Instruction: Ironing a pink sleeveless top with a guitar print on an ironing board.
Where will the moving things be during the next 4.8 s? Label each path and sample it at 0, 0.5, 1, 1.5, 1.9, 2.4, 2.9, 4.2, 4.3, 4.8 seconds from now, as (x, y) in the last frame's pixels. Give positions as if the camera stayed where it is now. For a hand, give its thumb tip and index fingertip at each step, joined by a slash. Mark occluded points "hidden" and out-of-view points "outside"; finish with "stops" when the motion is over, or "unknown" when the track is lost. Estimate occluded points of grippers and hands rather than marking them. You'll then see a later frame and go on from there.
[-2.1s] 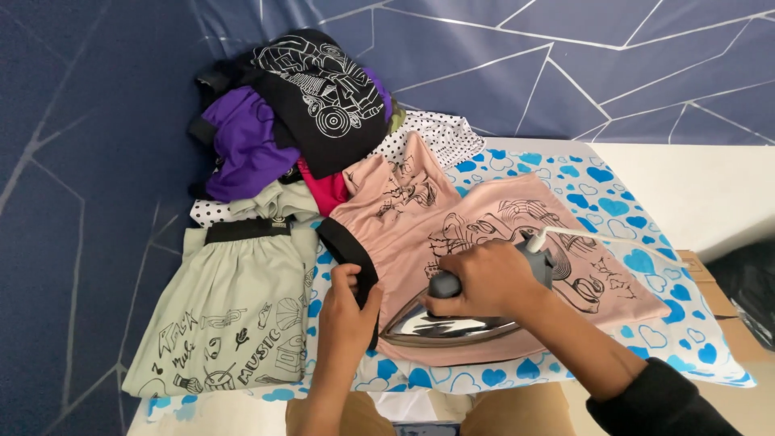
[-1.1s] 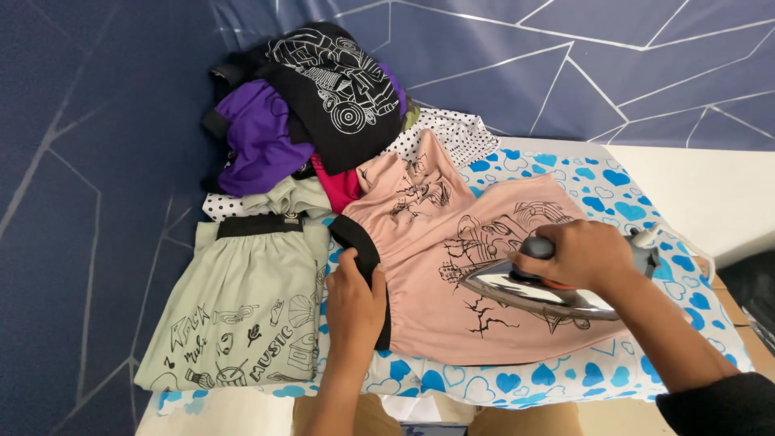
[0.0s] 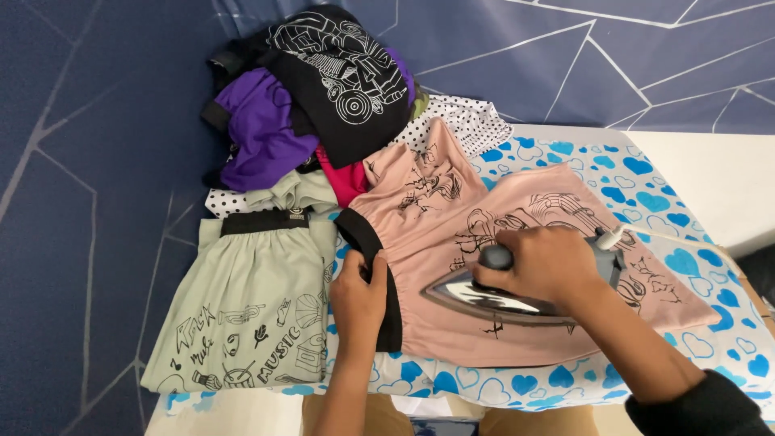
grey and chrome clothes iron: (523, 286) (559, 274) (561, 255) (499, 263) (495, 280) (595, 263) (593, 255) (568, 248) (563, 258) (542, 249)
right hand: (477, 277)/(509, 259) (516, 250)/(555, 254) (520, 233)/(557, 240) (459, 261)/(485, 241) (448, 275)/(480, 257) (543, 214)/(586, 236) (543, 210)/(589, 231) (526, 214)/(565, 226) (524, 239)/(564, 242) (504, 231)/(530, 218)

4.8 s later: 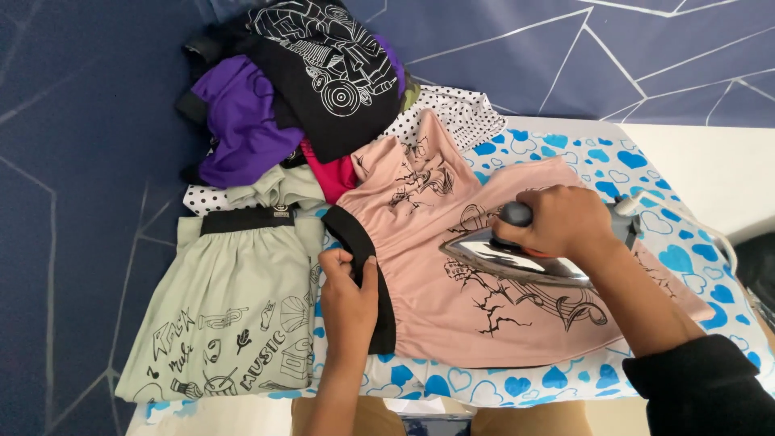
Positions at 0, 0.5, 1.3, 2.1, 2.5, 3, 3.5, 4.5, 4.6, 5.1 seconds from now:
grey and chrome clothes iron: (538, 245) (527, 252) (496, 257) (478, 268) (544, 248) (569, 262) (593, 263) (612, 261) (611, 255) (611, 244)
right hand: (498, 227)/(525, 213) (486, 237)/(514, 218) (453, 245)/(484, 231) (429, 259)/(464, 240) (500, 222)/(542, 228) (526, 239)/(568, 241) (548, 234)/(590, 242) (568, 233)/(609, 243) (564, 216)/(609, 234) (563, 198)/(610, 222)

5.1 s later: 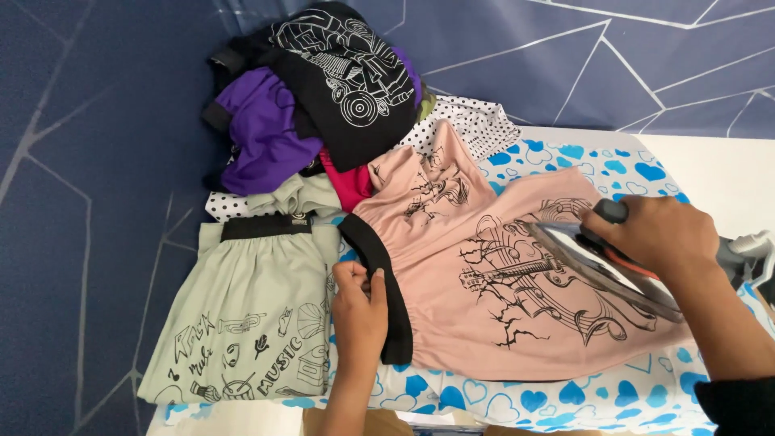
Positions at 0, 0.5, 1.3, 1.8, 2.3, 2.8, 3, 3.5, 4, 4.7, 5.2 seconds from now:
grey and chrome clothes iron: (630, 258) (621, 272) (653, 287) (604, 307) (562, 269) (552, 268) (543, 251) (538, 269) (570, 243) (518, 254) (494, 262)
left hand: (378, 273)/(364, 274) (378, 273)/(363, 275) (378, 273)/(363, 275) (377, 271)/(363, 273) (383, 272)/(365, 272) (393, 278)/(364, 275) (393, 276)/(364, 274) (393, 275)/(365, 274) (393, 271)/(374, 266) (389, 269)/(363, 264) (395, 275)/(367, 267)
right hand: (580, 210)/(628, 235) (579, 252)/(619, 255) (623, 271)/(648, 265) (567, 298)/(596, 287) (520, 241)/(558, 248) (509, 250)/(544, 246) (503, 223)/(536, 233) (494, 252)/(527, 245) (527, 213)/(567, 218) (473, 234)/(504, 218) (446, 249)/(478, 228)

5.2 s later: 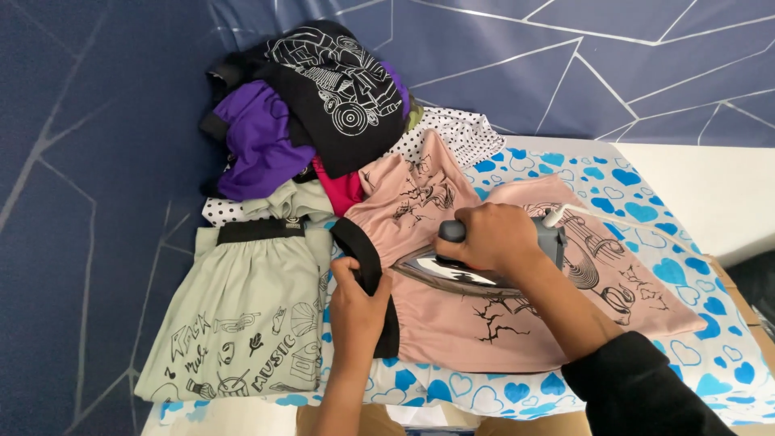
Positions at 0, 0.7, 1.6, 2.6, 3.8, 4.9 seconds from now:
grey and chrome clothes iron: (478, 262) (516, 268) (512, 285) (573, 244) (563, 293) (619, 212)
right hand: (432, 249)/(463, 230) (475, 238)/(513, 246) (465, 258)/(507, 262) (528, 207)/(573, 222) (524, 275)/(567, 275) (615, 153)/(634, 186)

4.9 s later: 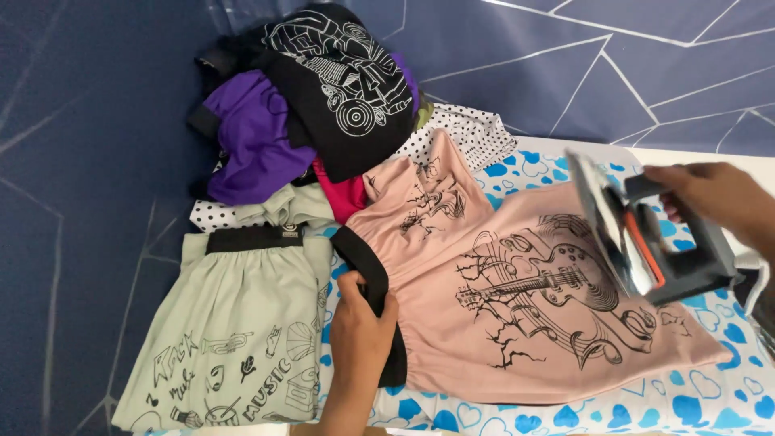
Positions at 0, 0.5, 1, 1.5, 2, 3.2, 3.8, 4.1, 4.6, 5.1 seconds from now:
grey and chrome clothes iron: (648, 233) (627, 113) (627, 122) stops
pink guitar-print garment: (509, 279) (505, 277) (505, 278) (510, 288) (512, 368) (536, 336) (525, 290) (536, 263) (495, 294) (501, 309)
left hand: (389, 295)/(364, 286) (390, 299)/(361, 288) (403, 304)/(358, 287) (393, 297)/(366, 285) (405, 359)/(367, 329) (408, 274)/(398, 270) (379, 219)/(372, 215) (337, 186)/(333, 179) (380, 210)/(360, 193) (391, 249)/(380, 209)
right hand: (643, 165)/(661, 202) (693, 100)/(678, 113) (709, 129)/(698, 137) (645, 292)/(663, 275) (663, 381)/(656, 364) (579, 251)/(567, 206) (747, 175)/(750, 152) unknown

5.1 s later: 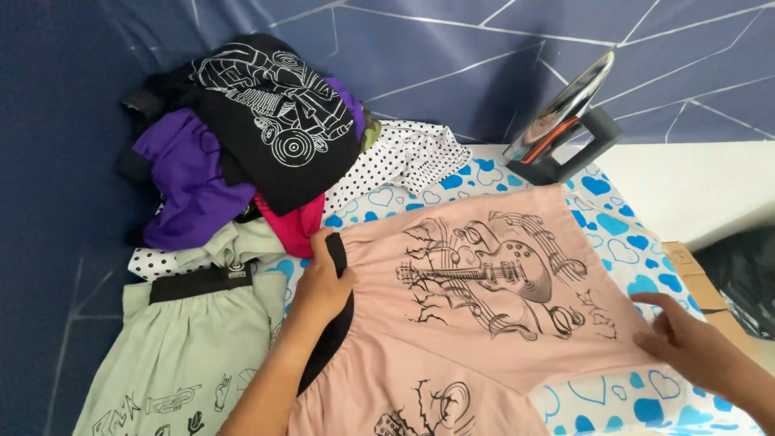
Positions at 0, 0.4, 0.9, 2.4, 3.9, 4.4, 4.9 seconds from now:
pink guitar-print garment: (460, 321) (464, 322) (464, 311) (463, 318) (464, 316) (463, 310) (467, 306)
left hand: (344, 272)/(331, 232) (347, 256)/(320, 232) (345, 242)/(347, 244) (356, 263)/(347, 255) (350, 237)/(327, 218) (349, 243)/(344, 230) (340, 234)/(336, 230)
right hand: (635, 332)/(635, 298) (565, 228)/(583, 224) (559, 191)/(565, 200) (539, 291)/(557, 250) unknown

